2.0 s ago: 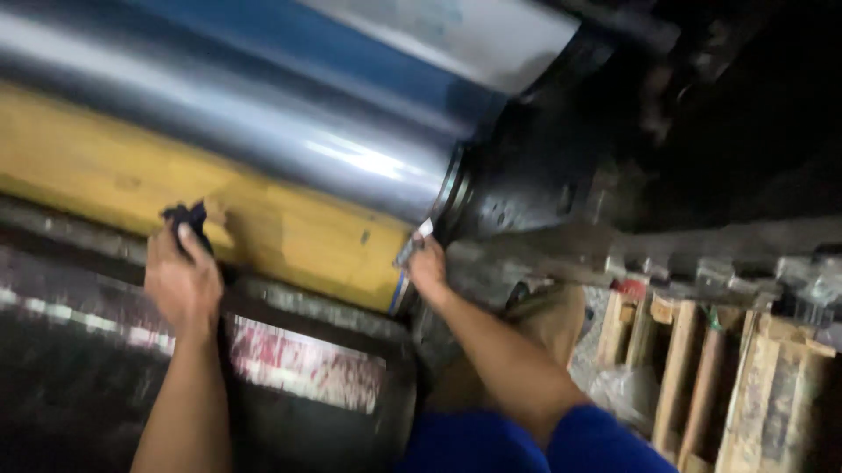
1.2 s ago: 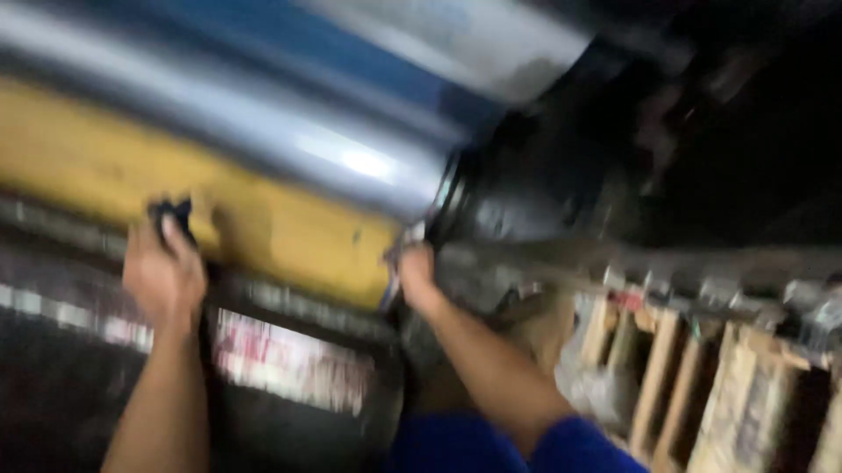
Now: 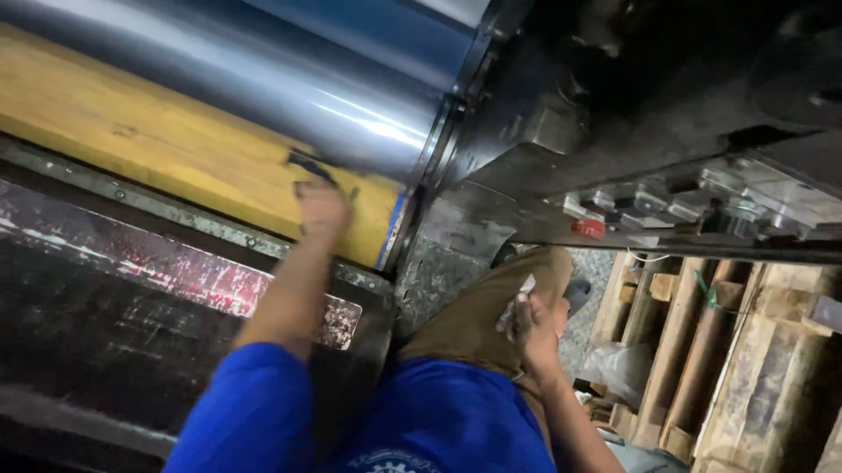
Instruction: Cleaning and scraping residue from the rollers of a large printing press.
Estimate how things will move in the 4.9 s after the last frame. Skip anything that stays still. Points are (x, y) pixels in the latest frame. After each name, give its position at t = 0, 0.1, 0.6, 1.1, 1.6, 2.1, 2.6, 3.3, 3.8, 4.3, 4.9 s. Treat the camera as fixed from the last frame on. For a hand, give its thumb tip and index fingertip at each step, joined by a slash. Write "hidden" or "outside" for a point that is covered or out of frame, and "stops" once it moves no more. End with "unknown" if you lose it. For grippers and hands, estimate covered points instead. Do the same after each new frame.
dark cleaning rag: (311, 167) (372, 192) (269, 126) (381, 174) (147, 174) (157, 175) (162, 176) (157, 175) (159, 180) stops
small whitish scraping sheet: (517, 304) (523, 306) (519, 303) (518, 306) (417, 219) (409, 197) (416, 212) (414, 202) (414, 207) (419, 206) (422, 210)
left hand: (349, 191)/(327, 191) (390, 223)/(384, 218) (293, 143)/(262, 130) (364, 198)/(377, 154) (147, 188)/(136, 171) (153, 189)/(146, 174) (155, 186)/(147, 173) (153, 189)/(146, 176) (154, 190)/(145, 177) (149, 190)/(144, 177) (148, 203)/(141, 190)
right hand: (519, 298)/(508, 317) (528, 300)/(520, 317) (524, 298)/(516, 316) (525, 300)/(522, 310) (417, 216)/(422, 226) (410, 184)/(408, 185) (424, 203)/(415, 198) (411, 199)/(412, 202) (412, 205)/(410, 197) (428, 205)/(420, 193) (420, 208)/(420, 212)

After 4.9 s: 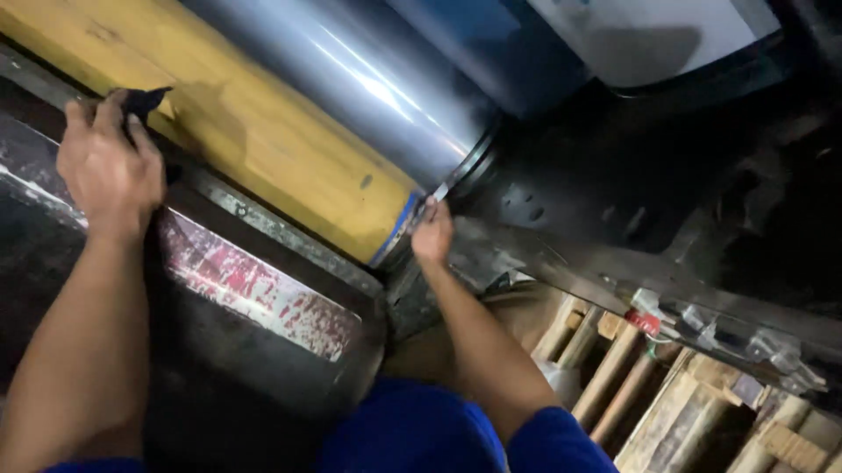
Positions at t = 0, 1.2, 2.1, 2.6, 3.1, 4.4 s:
left hand: (127, 133)/(119, 112) (133, 125)/(122, 104) (136, 119)/(128, 95) (146, 121)/(133, 101) (141, 119)/(132, 100) (144, 124)/(139, 98)

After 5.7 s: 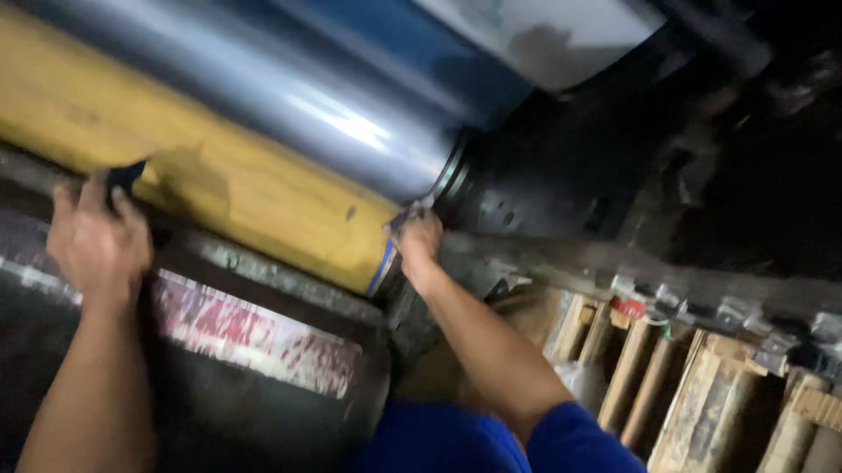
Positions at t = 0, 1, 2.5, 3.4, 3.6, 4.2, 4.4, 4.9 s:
dark cleaning rag: (122, 177) (122, 172) (128, 180) (128, 191) (131, 189) (116, 184) (118, 163) (124, 159)
small whitish scraping sheet: (410, 214) (417, 206) (403, 233) (416, 237) (417, 235) (410, 223) (412, 212) (413, 212)
left hand: (118, 182)/(104, 168) (113, 207)/(100, 194) (120, 192)/(109, 175) (122, 192)/(107, 177) (123, 199)/(111, 180) stops
right hand: (406, 209)/(403, 208) (415, 209)/(424, 206) (407, 232)/(406, 224) (423, 236)/(418, 225) (421, 235)/(417, 226) (418, 230)/(414, 221) (414, 231)/(413, 221) (411, 223)/(410, 216)

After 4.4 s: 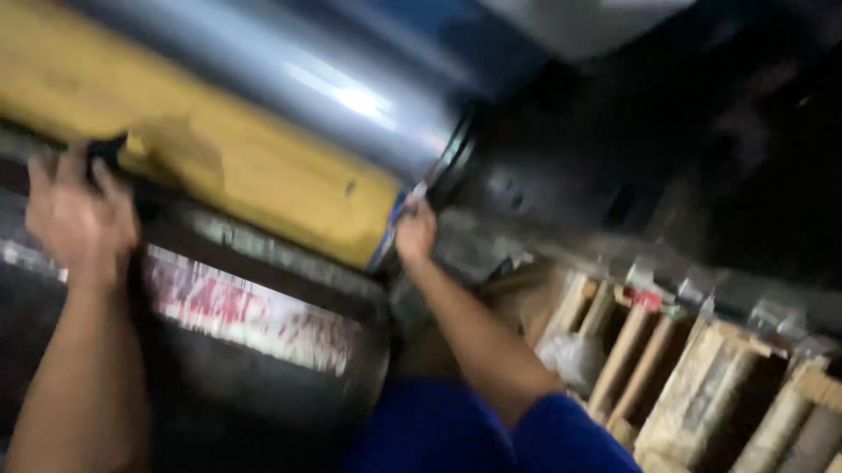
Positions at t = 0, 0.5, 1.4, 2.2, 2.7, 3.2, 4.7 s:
dark cleaning rag: (104, 152) (110, 148) (109, 161) (104, 146) (108, 160) (110, 167) (102, 177)
small whitish scraping sheet: (413, 198) (414, 199) (417, 207) (429, 180) (420, 195) (402, 213) (412, 197)
left hand: (108, 189)/(95, 174) (106, 193)/(97, 174) (101, 196)/(93, 176) (95, 176)/(81, 159) (99, 184)/(90, 164) (107, 179)/(94, 160) (93, 185)/(93, 176)
right hand: (415, 218)/(415, 208) (412, 211)/(411, 203) (416, 211)/(412, 215) (423, 190)/(421, 191) (417, 198)/(408, 203) (408, 208)/(403, 208) (415, 196)/(406, 195)

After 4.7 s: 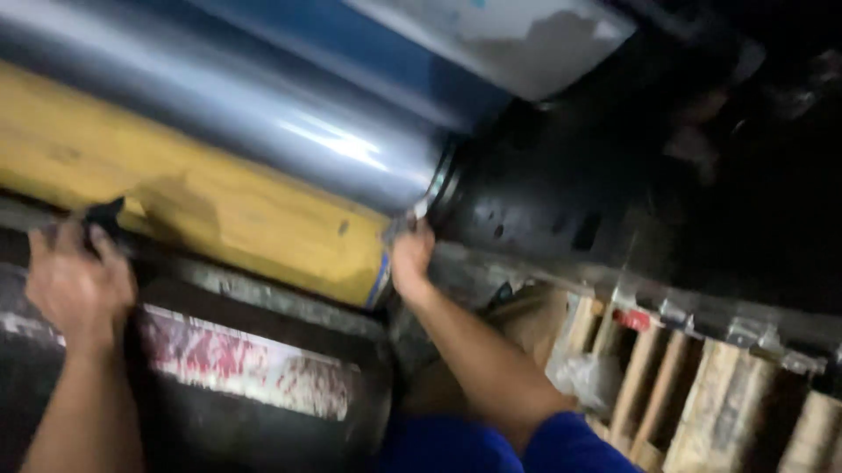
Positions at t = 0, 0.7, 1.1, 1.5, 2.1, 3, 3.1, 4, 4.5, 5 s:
dark cleaning rag: (103, 217) (112, 207) (106, 190) (106, 198) (102, 203) (103, 208) (100, 204) (101, 202) (101, 206) (109, 208)
small whitish scraping sheet: (407, 219) (422, 220) (421, 202) (419, 207) (414, 202) (414, 204) (415, 199) (418, 208) (410, 209) (413, 213)
left hand: (95, 225)/(95, 216) (98, 218)/(86, 200) (102, 225)/(93, 210) (99, 218)/(88, 202) (99, 222)/(88, 211) (95, 226)/(84, 214) (97, 227)/(85, 215) (95, 235)/(88, 221) stops
right hand: (409, 219)/(401, 218) (418, 215)/(413, 219) (415, 211)/(417, 218) (417, 211)/(422, 215) (410, 208)/(418, 211) (407, 209)/(417, 212) (410, 207)/(420, 211) (411, 217)/(420, 219) stops

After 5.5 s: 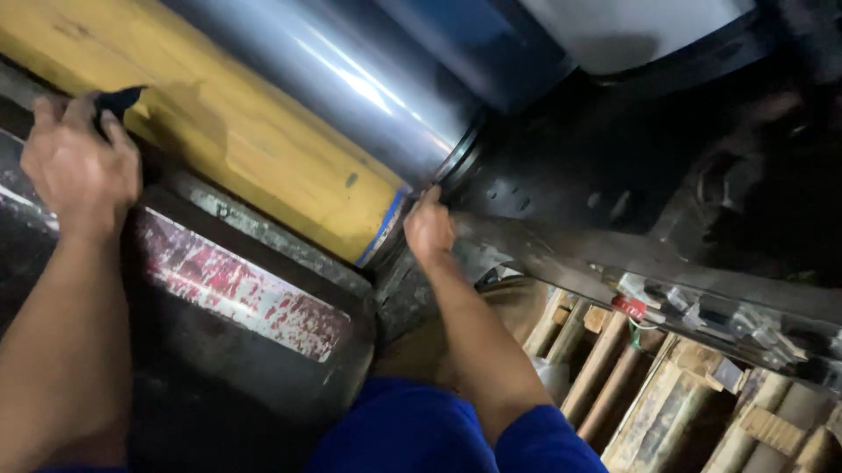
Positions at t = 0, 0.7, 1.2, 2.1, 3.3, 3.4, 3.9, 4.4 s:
small whitish scraping sheet: hidden hidden hidden hidden (405, 210) (405, 211) (404, 200) (408, 189)
right hand: (421, 191)/(430, 192) (422, 188)/(427, 195) (419, 197)/(426, 194) (424, 189)/(427, 195) (411, 202)/(406, 205) (411, 202)/(407, 202) (413, 194)/(406, 194) (413, 194)/(410, 185)

